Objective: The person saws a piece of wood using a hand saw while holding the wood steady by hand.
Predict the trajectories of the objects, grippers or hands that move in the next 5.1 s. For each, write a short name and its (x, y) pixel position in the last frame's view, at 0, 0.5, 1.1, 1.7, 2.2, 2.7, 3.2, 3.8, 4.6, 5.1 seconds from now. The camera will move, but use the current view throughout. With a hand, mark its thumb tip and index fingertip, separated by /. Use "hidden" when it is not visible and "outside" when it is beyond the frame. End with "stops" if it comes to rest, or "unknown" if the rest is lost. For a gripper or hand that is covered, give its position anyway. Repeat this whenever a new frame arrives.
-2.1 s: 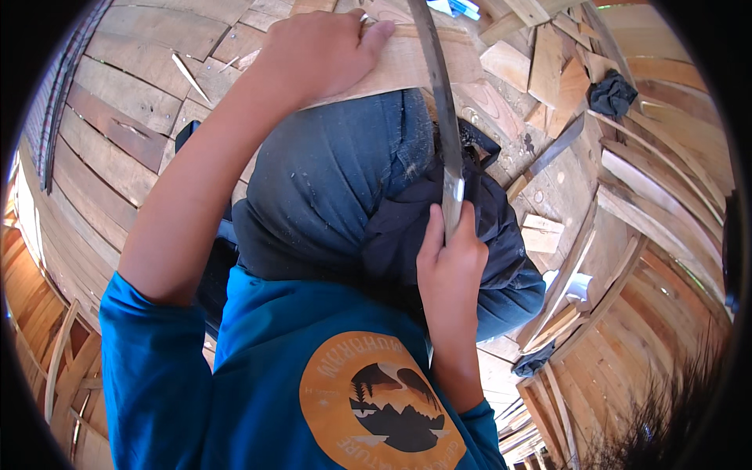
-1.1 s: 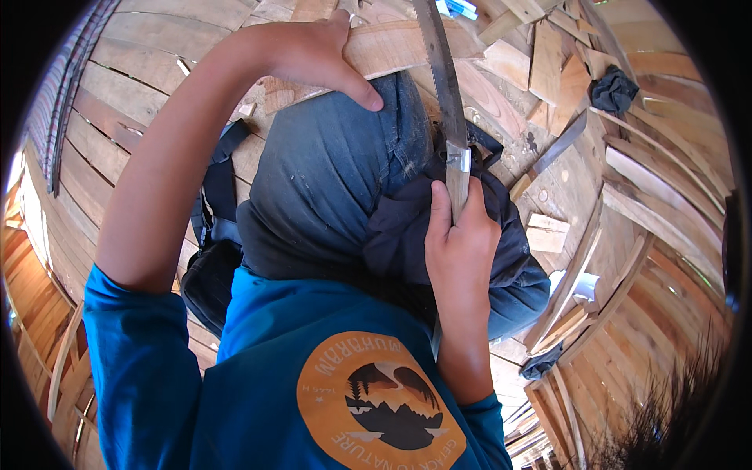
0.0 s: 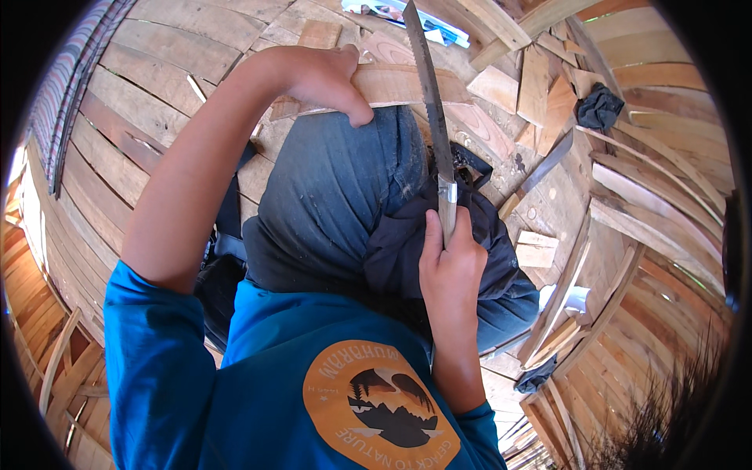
hand saw with long wooden handle: (445, 174) (449, 176) (438, 176) (446, 191) (448, 196) (453, 201) (449, 200) (455, 197) (453, 174) (453, 174)
short light wooden plank: (374, 85) (375, 81) (367, 107) (371, 100) (370, 102) (371, 101) (372, 101) (374, 104) (369, 93) (369, 89)
left hand: (349, 122)/(343, 64) (355, 120)/(344, 62) (347, 138)/(343, 59) (344, 131)/(344, 65) (344, 131)/(346, 64) (345, 132)/(345, 64) (345, 129)/(345, 62) (341, 131)/(350, 64) (346, 123)/(349, 64) (350, 123)/(336, 71)
right hand: (432, 212)/(440, 212) (434, 213)/(442, 214) (428, 213)/(436, 216) (432, 226)/(439, 228) (434, 229)/(441, 229) (436, 231)/(445, 232) (433, 230)/(441, 234) (441, 229)/(452, 233) (435, 208)/(444, 215) (434, 210)/(445, 216)

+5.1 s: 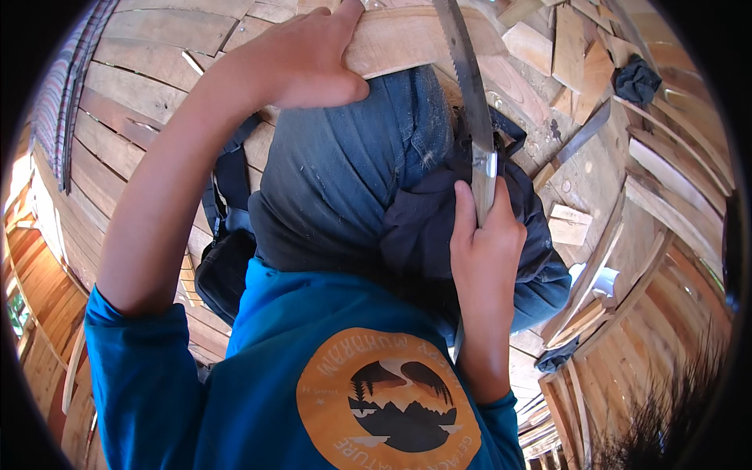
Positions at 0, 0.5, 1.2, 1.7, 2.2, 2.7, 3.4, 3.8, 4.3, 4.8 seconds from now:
hand saw with long wooden handle: (483, 143) (492, 183) (493, 177) (495, 179) (487, 129) (496, 127) (498, 172) (498, 179) (483, 121) (483, 107)
left hand: (355, 83)/(336, 26) (358, 88)/(348, 28) (345, 79)/(355, 13) (362, 84)/(346, 24) (356, 80)/(350, 24) (358, 73)/(343, 18) (350, 83)/(361, 22) (356, 79)/(354, 22) (361, 85)/(360, 22) (356, 80)/(353, 22)
right hand: (461, 186)/(473, 192) (466, 213)/(478, 219) (468, 212)/(483, 216) (468, 213)/(480, 217) (466, 176)/(484, 168) (472, 179)/(486, 185) (473, 222)/(486, 220) (474, 226)/(484, 228) (464, 180)/(480, 180) (456, 184)/(476, 177)

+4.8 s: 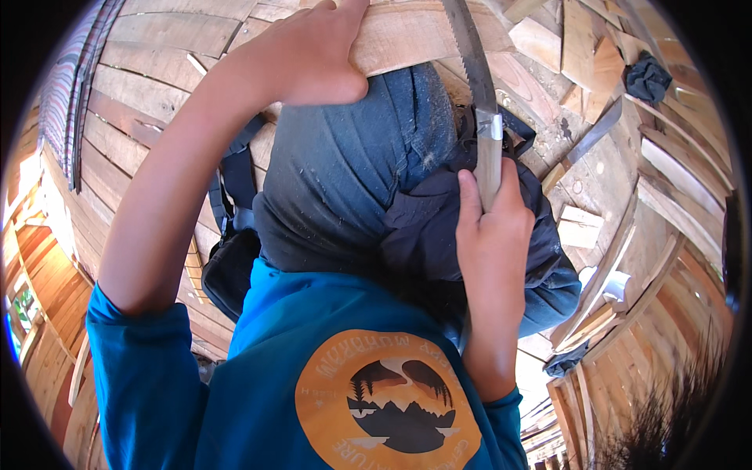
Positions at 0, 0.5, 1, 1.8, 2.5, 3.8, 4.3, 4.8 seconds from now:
hand saw with long wooden handle: (486, 108) (486, 143) (506, 158) (520, 198) (496, 149) (506, 192) (508, 202) (504, 162)
short light wooden plank: (380, 40) (388, 57) (379, 34) (387, 45) (380, 46) (395, 45) stops
left hand: (352, 83)/(348, 23) (357, 85)/(360, 20) (352, 76)/(338, 14) (387, 94)/(360, 15) (383, 83)/(350, 20) (396, 82)/(361, 19) (401, 71)/(359, 13) (387, 84)/(370, 10)
right hand: (459, 188)/(480, 181) (469, 203)/(483, 202) (479, 207)/(493, 205) (501, 239)/(512, 238) (474, 206)/(489, 205) (482, 237)/(494, 232) (484, 242)/(493, 242) (476, 213)/(492, 209)

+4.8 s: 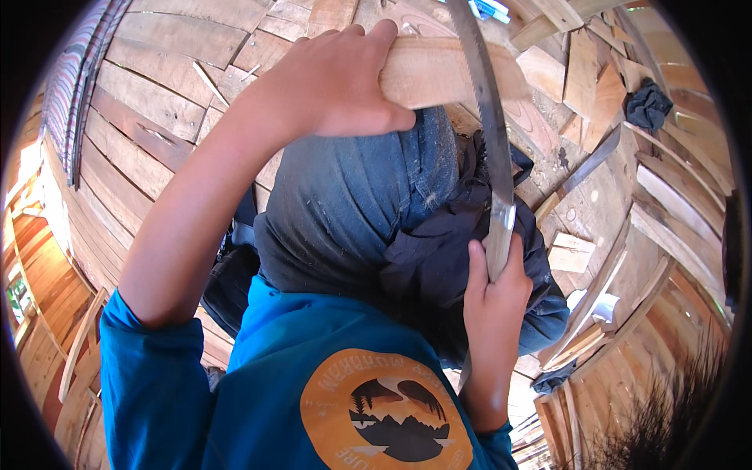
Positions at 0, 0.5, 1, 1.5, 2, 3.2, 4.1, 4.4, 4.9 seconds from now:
hand saw with long wooden handle: (503, 197) (498, 191) (495, 179) (486, 209) (555, 198) (587, 177) (577, 172) (599, 192) (526, 181)
short light wooden plank: (404, 73) (407, 78) (410, 75) (410, 86) (474, 51) (674, 92) (410, 54) (411, 80) (408, 83)
left hand: (395, 115)/(382, 34) (388, 114)/(382, 38) (395, 114)/(381, 47) (386, 127)/(386, 50) (443, 126)/(409, 36) unknown
right hand: (472, 246)/(488, 241) (473, 237)/(480, 239) (481, 252)/(484, 260) (469, 271)/(469, 274) (518, 269)/(485, 279) (542, 214)/(536, 221) (540, 206)/(533, 214) (583, 242)/(546, 235) (527, 253)/(480, 259)

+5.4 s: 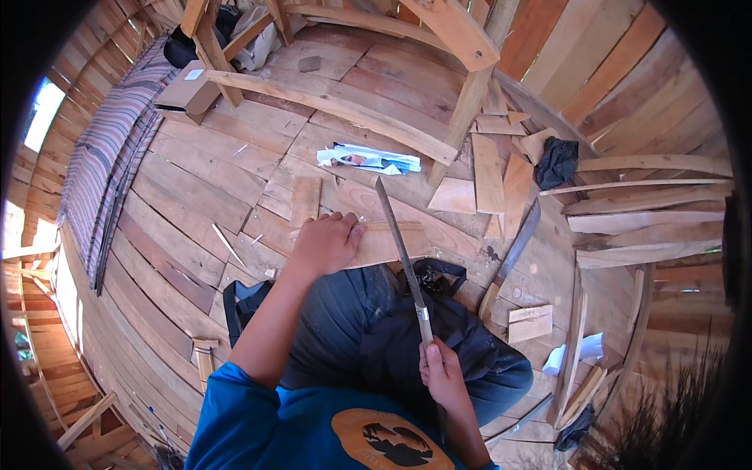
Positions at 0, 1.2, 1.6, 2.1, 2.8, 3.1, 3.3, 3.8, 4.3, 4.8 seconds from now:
hand saw with long wooden handle: (419, 302) (407, 285) (409, 297) (404, 284) (421, 326) (407, 290) (424, 322) (426, 317) (417, 303) (416, 295)
left hand: (359, 227)/(350, 226) (361, 233)/(347, 230) (359, 229)/(342, 232) (354, 223)/(337, 230) (353, 219)/(335, 227) (351, 219)/(335, 224) (355, 218)/(338, 221) (356, 220)/(339, 221) (358, 222)/(338, 222) (352, 210)/(333, 220)
right hand: (430, 342)/(423, 358) (417, 325)/(411, 346) (417, 337)/(410, 357) (414, 328)/(408, 351) (427, 356)/(421, 378) (419, 333)/(410, 358) (428, 354)/(421, 377) (431, 349)/(423, 372) (426, 340)/(418, 366) (426, 331)/(417, 357)

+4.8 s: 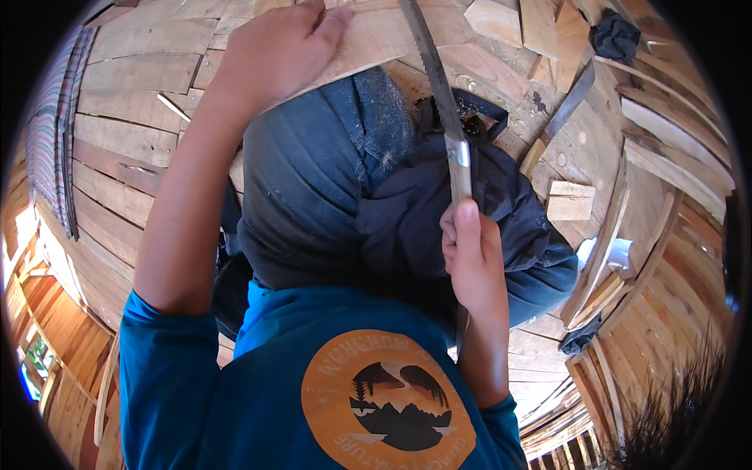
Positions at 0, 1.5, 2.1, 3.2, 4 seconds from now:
hand saw with long wooden handle: (455, 134) (470, 150) (448, 97) (450, 147) (411, 132)
short light wooden plank: (362, 40) (362, 38) (363, 43) (362, 47) (332, 48)
left hand: outside/(306, 21) (342, 3)/(310, 26) outside/(319, 28) (340, 5)/(311, 28) (301, 104)/(282, 35)
right hand: (473, 197)/(451, 235) (481, 209)/(460, 243) (465, 176)/(450, 222) (459, 208)/(446, 245) (426, 203)/(421, 231)

